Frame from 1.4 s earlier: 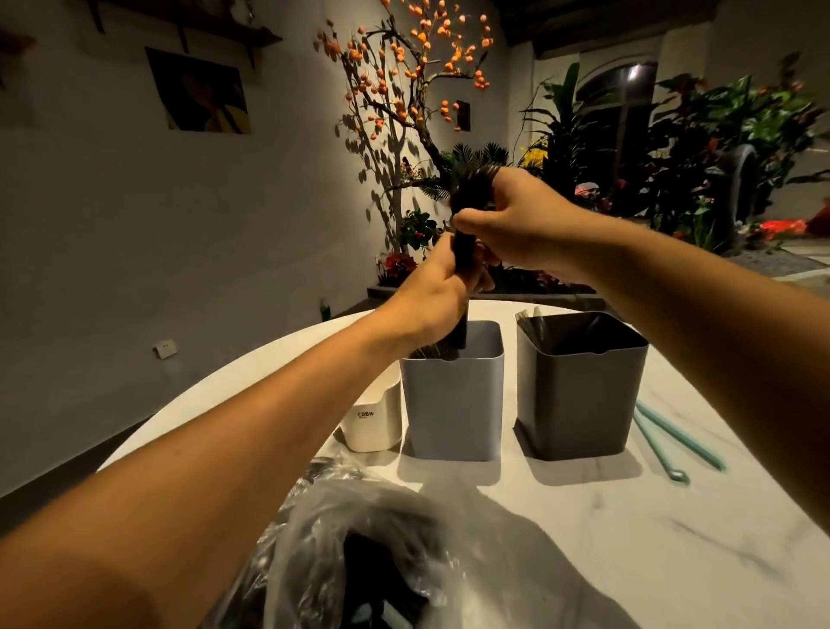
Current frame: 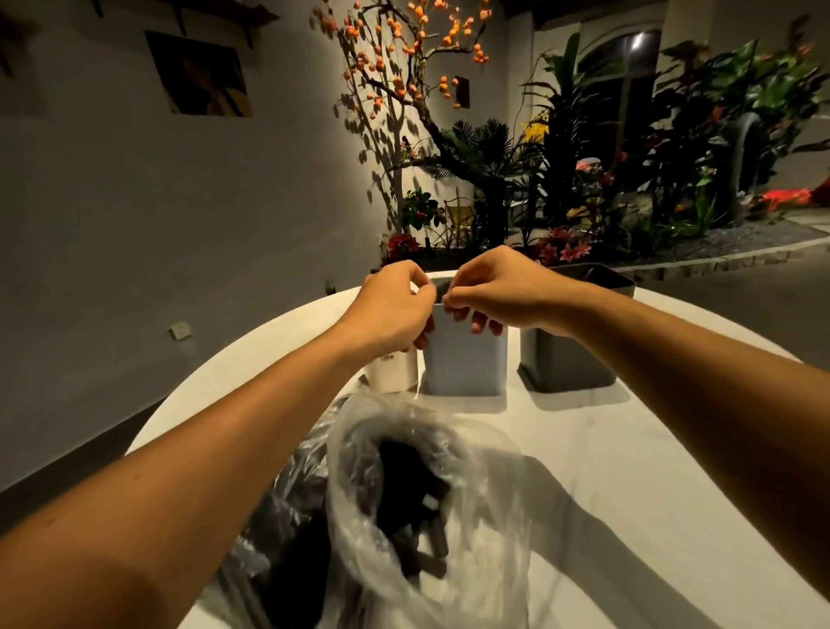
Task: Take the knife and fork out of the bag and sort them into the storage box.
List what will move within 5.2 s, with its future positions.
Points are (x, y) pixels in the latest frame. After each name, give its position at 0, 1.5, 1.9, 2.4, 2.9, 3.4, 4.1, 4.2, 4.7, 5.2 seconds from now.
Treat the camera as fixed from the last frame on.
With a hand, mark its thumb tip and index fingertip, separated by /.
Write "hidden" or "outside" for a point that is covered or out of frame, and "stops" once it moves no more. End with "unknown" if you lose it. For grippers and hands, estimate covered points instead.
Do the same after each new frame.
clear plastic bag of cutlery: (370, 525) (345, 543) (350, 544) (378, 563) (372, 573) stops
black plastic fork: hidden hidden hidden (461, 410) (491, 395) (477, 362) (395, 382) (404, 389) (404, 389) (412, 423)
black plastic knife: hidden hidden hidden (467, 407) (498, 388) (490, 354) (419, 379) (425, 379) (427, 392) (424, 412)
left hand: (429, 281)/(435, 292) (398, 426)/(430, 421) (394, 369)/(411, 413) (437, 385)/(449, 428) (483, 433)/(487, 419) (377, 340)/(424, 356) (404, 393)/(437, 370) (431, 422)/(448, 383) (416, 385)/(445, 384) (438, 410)/(453, 410)
right hand: (442, 294)/(444, 307) (415, 470)/(401, 445) (425, 444)/(413, 430) (474, 380)/(473, 382) (526, 329)/(517, 341) (555, 317)/(543, 339) (457, 393)/(449, 378) (461, 388)/(455, 372) (449, 407)/(449, 399) (432, 421)/(434, 407)

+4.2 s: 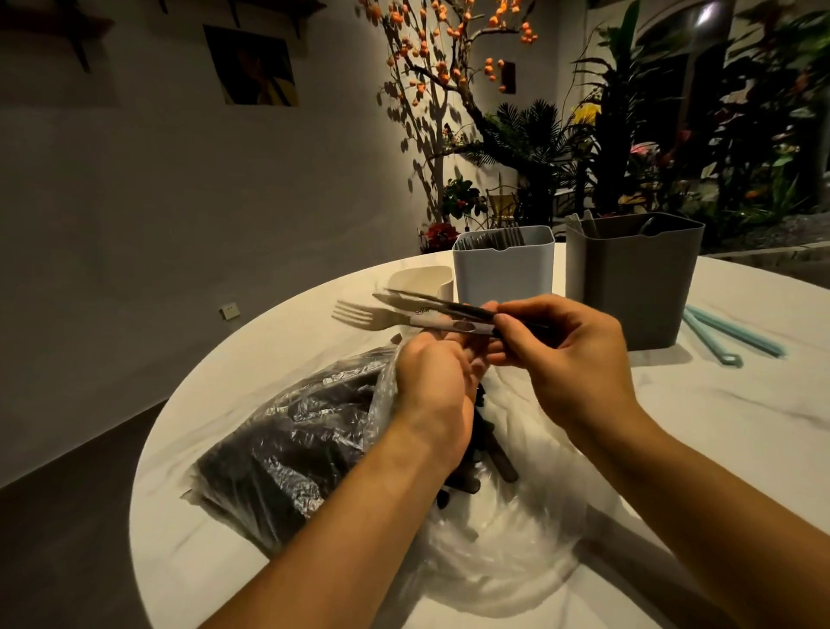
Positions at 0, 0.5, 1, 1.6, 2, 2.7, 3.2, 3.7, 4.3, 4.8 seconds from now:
black plastic fork: (438, 323) (438, 326) (446, 361) (484, 351) (504, 337) (546, 223) (566, 221) (549, 167) (514, 235) hidden
black plastic knife: (460, 310) (463, 326) (459, 351) (500, 342) (530, 322) (643, 173) (639, 189) (599, 210) hidden hidden
left hand: (466, 360)/(486, 320) (451, 322)/(482, 322) (474, 352)/(491, 347) (478, 313)/(527, 368) (514, 319)/(551, 347) (552, 211)/(592, 234) (561, 199)/(595, 220) (533, 159)/(557, 153) (454, 205)/(482, 192) (461, 230)/(482, 224)
right hand: (500, 320)/(494, 304) (486, 337)/(486, 331) (468, 361)/(469, 345) (498, 314)/(492, 308) (529, 292)/(521, 283) (664, 115)/(652, 103) (636, 162)/(636, 151) (563, 103)/(561, 95) (527, 213)/(513, 196) (492, 235)/(496, 245)

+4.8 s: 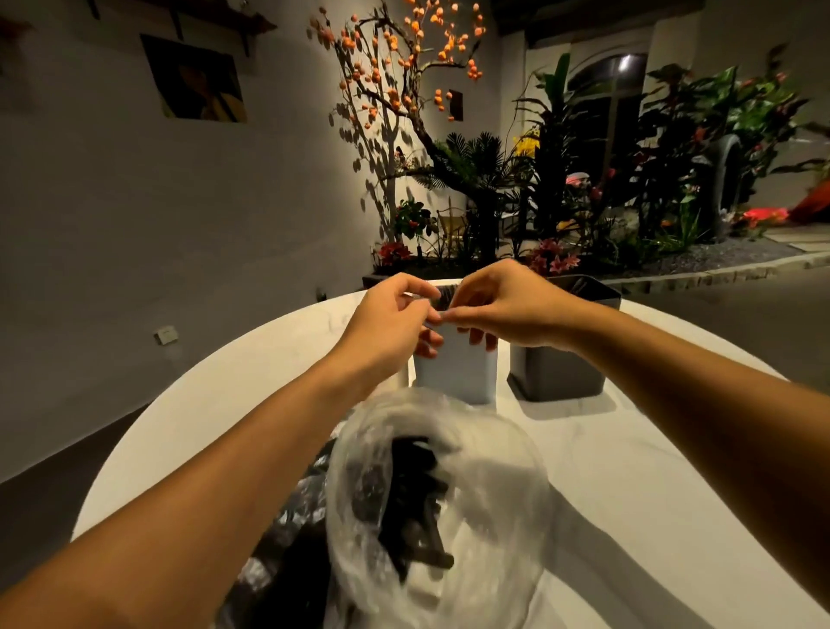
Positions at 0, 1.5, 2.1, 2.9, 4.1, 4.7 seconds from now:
clear plastic bag of cutlery: (389, 525) (332, 507) (342, 515) stops
small bunch of black plastic forks: hidden hidden hidden (422, 475) (453, 417) (497, 393)
left hand: (416, 305)/(435, 299) (370, 422)/(403, 420) (382, 457)/(413, 439) (398, 435)/(411, 449) (442, 478)/(416, 442) (421, 465)/(423, 420)
right hand: (443, 312)/(447, 319) (400, 509)/(389, 459) (409, 502)/(401, 470) (420, 484)/(394, 454) (448, 407)/(443, 402) (510, 349)/(493, 358)

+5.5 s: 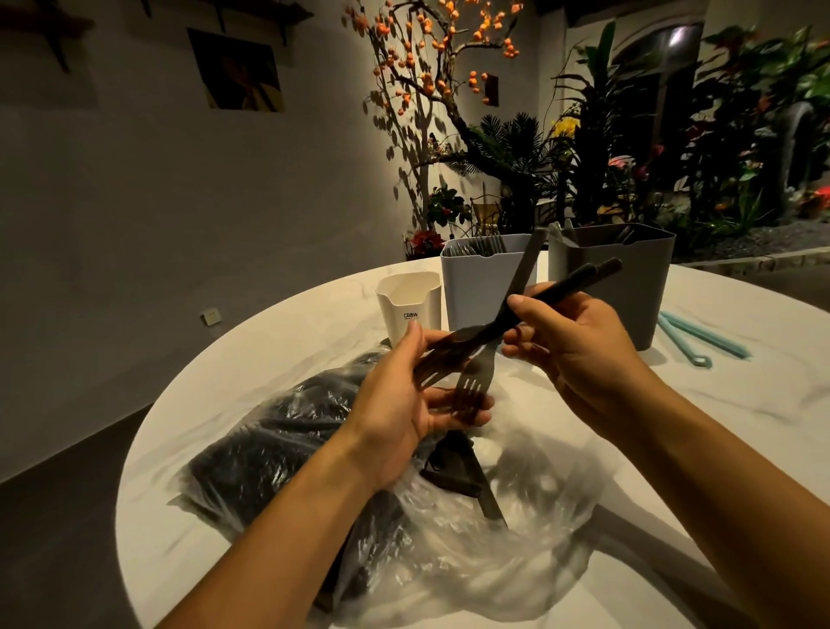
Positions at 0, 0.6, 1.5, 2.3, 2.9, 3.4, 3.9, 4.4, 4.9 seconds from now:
clear plastic bag of cutlery: (383, 486) (383, 486) (383, 486) (383, 486) (383, 486) (372, 470) (381, 475) (319, 498) (342, 499)
small bunch of black plastic forks: (503, 322) (463, 344) (452, 259) (495, 226) (486, 247) stops
left hand: (418, 323)/(466, 342) (414, 278)/(446, 304) (477, 118)/(467, 211) (475, 213)/(493, 220) (453, 263)/(462, 271) (409, 437)/(430, 403) (365, 487)/(378, 429) (322, 485)/(352, 421) (348, 484)/(373, 392)
right hand: (512, 299)/(511, 300) (453, 356)/(444, 336) (454, 282)/(444, 275) (486, 226)/(485, 219) (459, 262)/(462, 285) (452, 428)/(435, 418) (380, 485)/(389, 423) (351, 475)/(338, 441) (401, 399)/(388, 360)

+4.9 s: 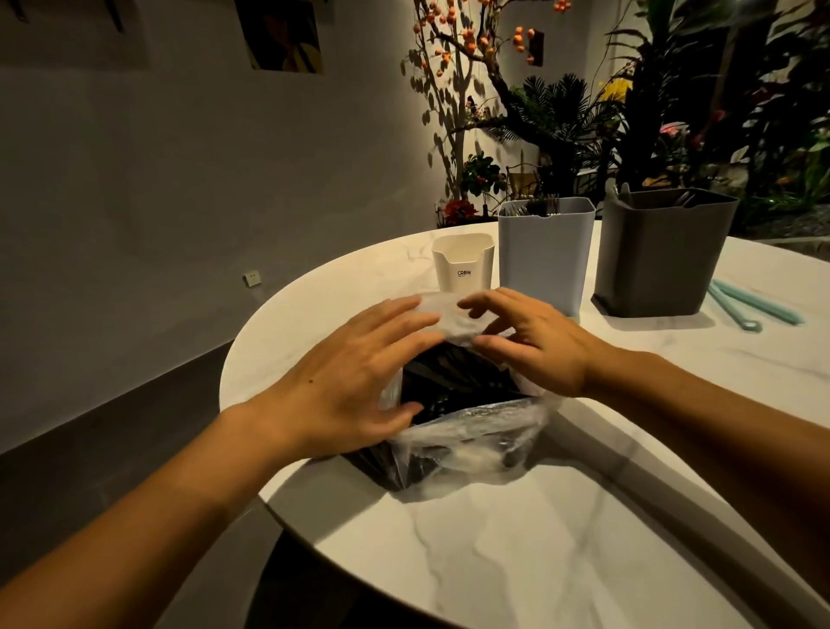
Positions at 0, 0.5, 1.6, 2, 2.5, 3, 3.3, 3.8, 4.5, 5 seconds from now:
clear plastic bag of cutlery: (434, 402) (420, 401) (404, 382) (399, 383) (402, 387) (406, 379) (406, 385) (411, 396) (408, 386) (413, 385)
left hand: (422, 406)/(444, 330) (390, 391)/(408, 333) (432, 360)/(434, 334) (421, 431)/(416, 380) (398, 463)/(413, 426) (432, 431)/(398, 450) (429, 460)/(414, 368) (433, 329)/(445, 321) (428, 295)/(436, 296) (466, 368)/(468, 332)
right hand: (470, 336)/(454, 306) (466, 427)/(436, 339) (447, 415)/(432, 338) (445, 408)/(437, 333) (482, 431)/(490, 418) (475, 433)/(497, 433) (480, 422)/(487, 408) (464, 405)/(460, 351) (431, 396)/(411, 374) (490, 345)/(475, 327)

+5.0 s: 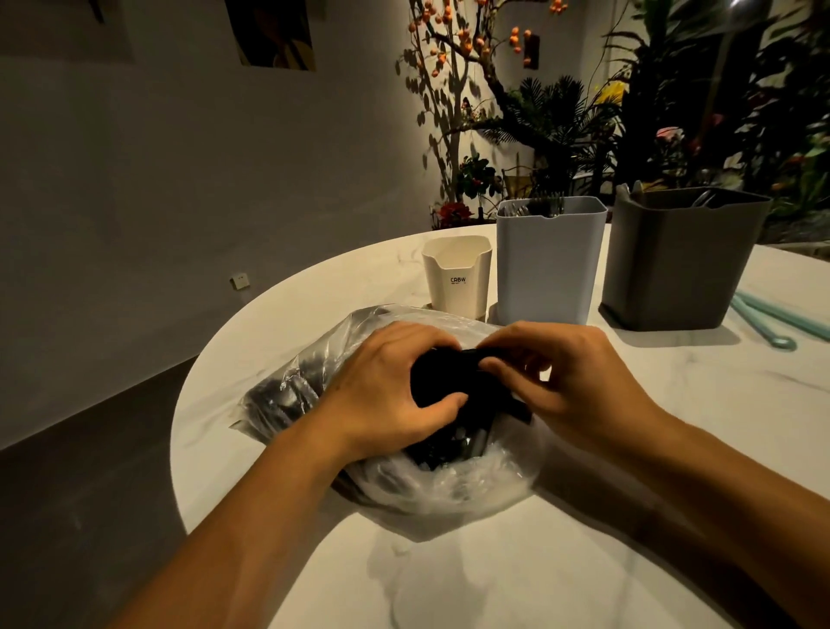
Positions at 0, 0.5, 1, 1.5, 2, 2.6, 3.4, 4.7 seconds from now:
bunch of black plastic forks: (469, 361) (468, 346) (488, 320) (484, 300) (491, 277) (550, 355) (579, 324) (595, 299)
left hand: (458, 394)/(461, 351) (450, 356)/(454, 346) (466, 383)/(438, 317) (420, 314)/(405, 292) (475, 239)/(504, 253) (566, 331)/(581, 333) (594, 345)/(586, 334) (607, 262)/(599, 336)
right hand: (488, 371)/(469, 347) (487, 354)/(472, 332) (535, 304)/(526, 295) (558, 294)/(543, 286) (540, 304)/(529, 314) (553, 275)/(524, 282) (565, 275)/(556, 255) (583, 216)/(557, 251)

